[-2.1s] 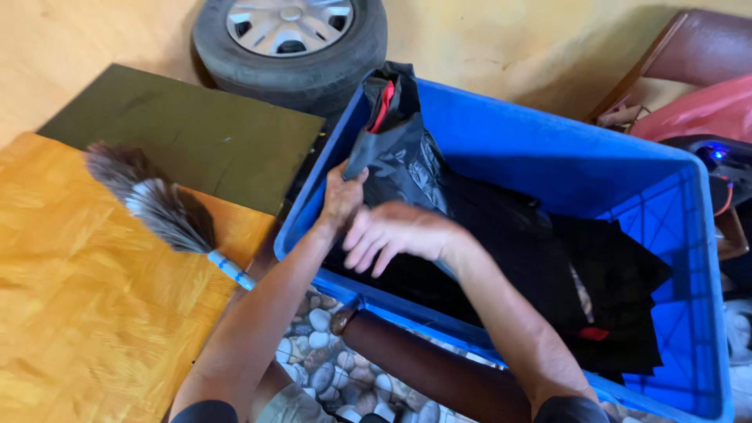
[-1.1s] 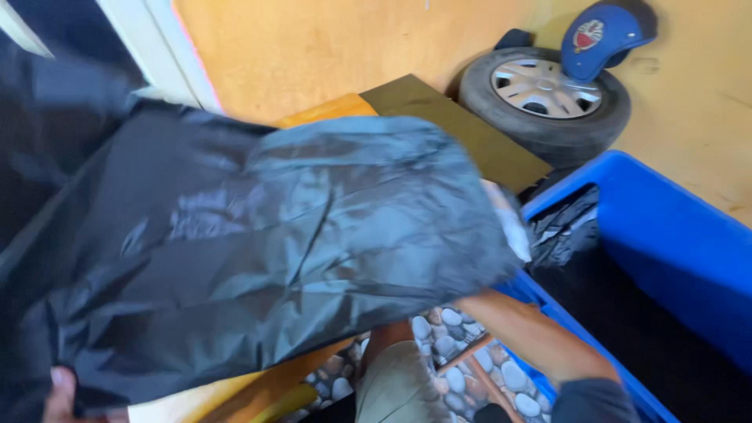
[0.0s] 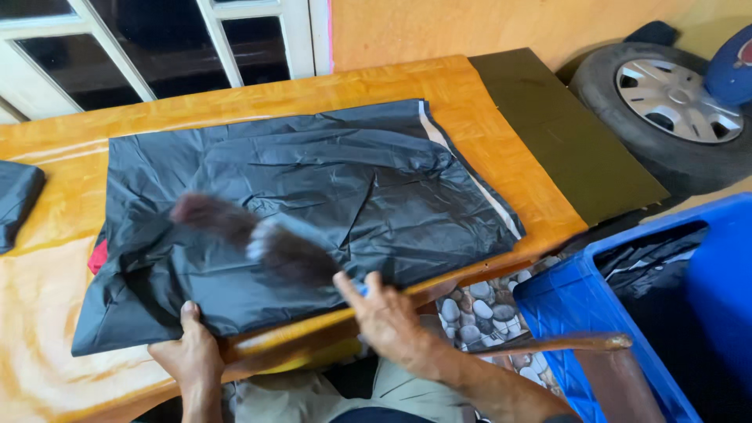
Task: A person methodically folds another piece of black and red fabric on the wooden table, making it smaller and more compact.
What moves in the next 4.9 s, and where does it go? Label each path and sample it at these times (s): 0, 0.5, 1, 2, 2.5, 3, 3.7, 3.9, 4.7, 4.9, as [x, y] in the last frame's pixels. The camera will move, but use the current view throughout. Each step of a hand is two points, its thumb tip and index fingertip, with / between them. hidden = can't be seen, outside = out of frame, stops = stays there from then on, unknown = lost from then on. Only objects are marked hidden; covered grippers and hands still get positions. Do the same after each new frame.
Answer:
large black and red fabric garment: [294, 206] [277, 227] [274, 233] [274, 233] [283, 222] [243, 235] [253, 221] [260, 227] [303, 213] [303, 208]
feather duster with blue handle: [288, 250] [334, 248] [216, 255] [444, 134] [427, 148] [421, 131] [390, 139] [486, 116] [496, 125] [505, 134]
left hand: [187, 311]/[175, 336] [179, 312]/[172, 328] [222, 314]/[170, 303] [231, 198]/[188, 173] [244, 197]/[239, 197] [270, 290]/[270, 260] [265, 289]/[272, 266] [266, 290]/[272, 269] [229, 205]/[198, 209] [232, 207]/[197, 210]
right hand: [371, 311]/[340, 281] [435, 319]/[403, 287] [358, 298]/[314, 288] [472, 215]/[475, 190] [455, 221]/[459, 196] [446, 202]/[449, 179] [448, 189]/[435, 171] [505, 186]/[503, 165] [514, 195]/[521, 173] [529, 194]/[529, 179]

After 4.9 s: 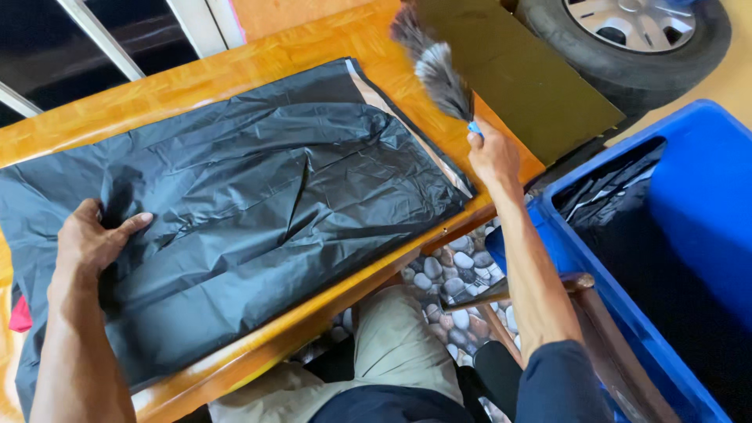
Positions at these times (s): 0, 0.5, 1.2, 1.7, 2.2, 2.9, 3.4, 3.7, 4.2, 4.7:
large black and red fabric garment: [217, 211] [220, 219] [218, 222] [214, 220] [207, 230] [181, 244] [194, 238] [187, 241] [165, 266] [181, 244]
feather duster with blue handle: [442, 78] [440, 146] [448, 109] stops
left hand: [154, 220]/[114, 231] [157, 209]/[112, 223] [156, 210]/[111, 209] [157, 209]/[116, 214] [154, 210]/[113, 214] [97, 230]/[10, 215] [33, 335]/[22, 338] [91, 322]/[51, 340] [121, 308]/[126, 310] [47, 320]/[15, 336]
right hand: [476, 141]/[475, 124] [485, 231]/[474, 199] [459, 201]/[457, 195] [454, 207]/[453, 193] [457, 218]/[481, 221] [350, 185]/[360, 154] [371, 182]/[381, 156] [370, 180]/[381, 152] [375, 175]/[381, 145] [375, 181]/[385, 153]

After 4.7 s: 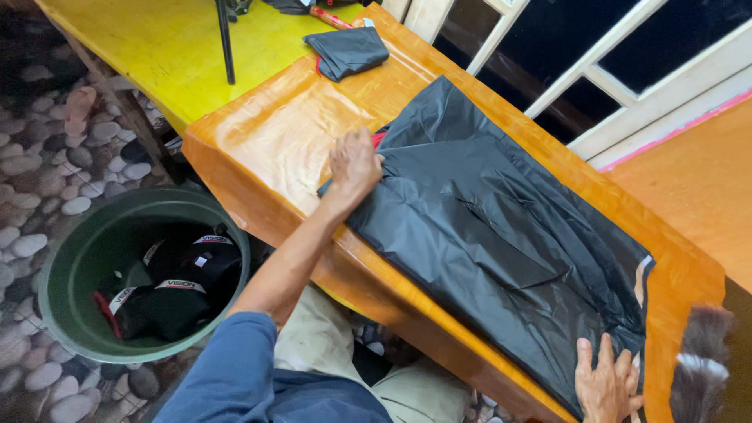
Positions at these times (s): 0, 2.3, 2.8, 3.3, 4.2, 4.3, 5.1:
left hand: [379, 161]/[366, 151] [460, 250]/[462, 216] [461, 248]/[464, 213] [459, 246]/[462, 212] [461, 244]/[463, 212] [461, 245]/[461, 212] [541, 246]/[548, 224]

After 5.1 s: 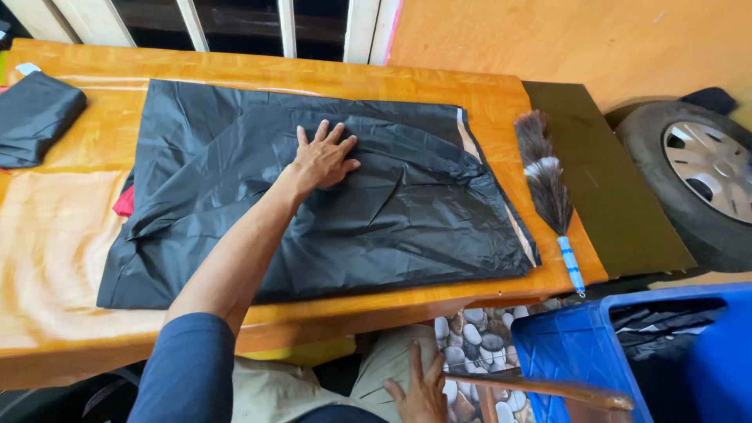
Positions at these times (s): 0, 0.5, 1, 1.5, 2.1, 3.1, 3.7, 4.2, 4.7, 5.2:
large black and red fabric garment: [317, 194] [310, 200] [307, 210] [318, 213] [329, 188] [315, 198] [330, 198] [304, 207] stops
left hand: [360, 168]/[356, 144] [289, 106]/[288, 98] [259, 106]/[258, 106] [247, 111]/[249, 108] [205, 106]/[201, 104] [134, 230]/[119, 237] [127, 278]/[118, 299] [109, 280]/[78, 275] [242, 238]/[223, 211] [330, 226]/[312, 200]
right hand: [386, 387]/[417, 348] [435, 258]/[438, 269] [442, 112]/[437, 104] [430, 98]/[433, 84] [382, 226]/[382, 190] [431, 225]/[445, 203] [443, 232]/[457, 207] [438, 230]/[453, 206] [448, 233]/[463, 214] [438, 226]/[456, 199]

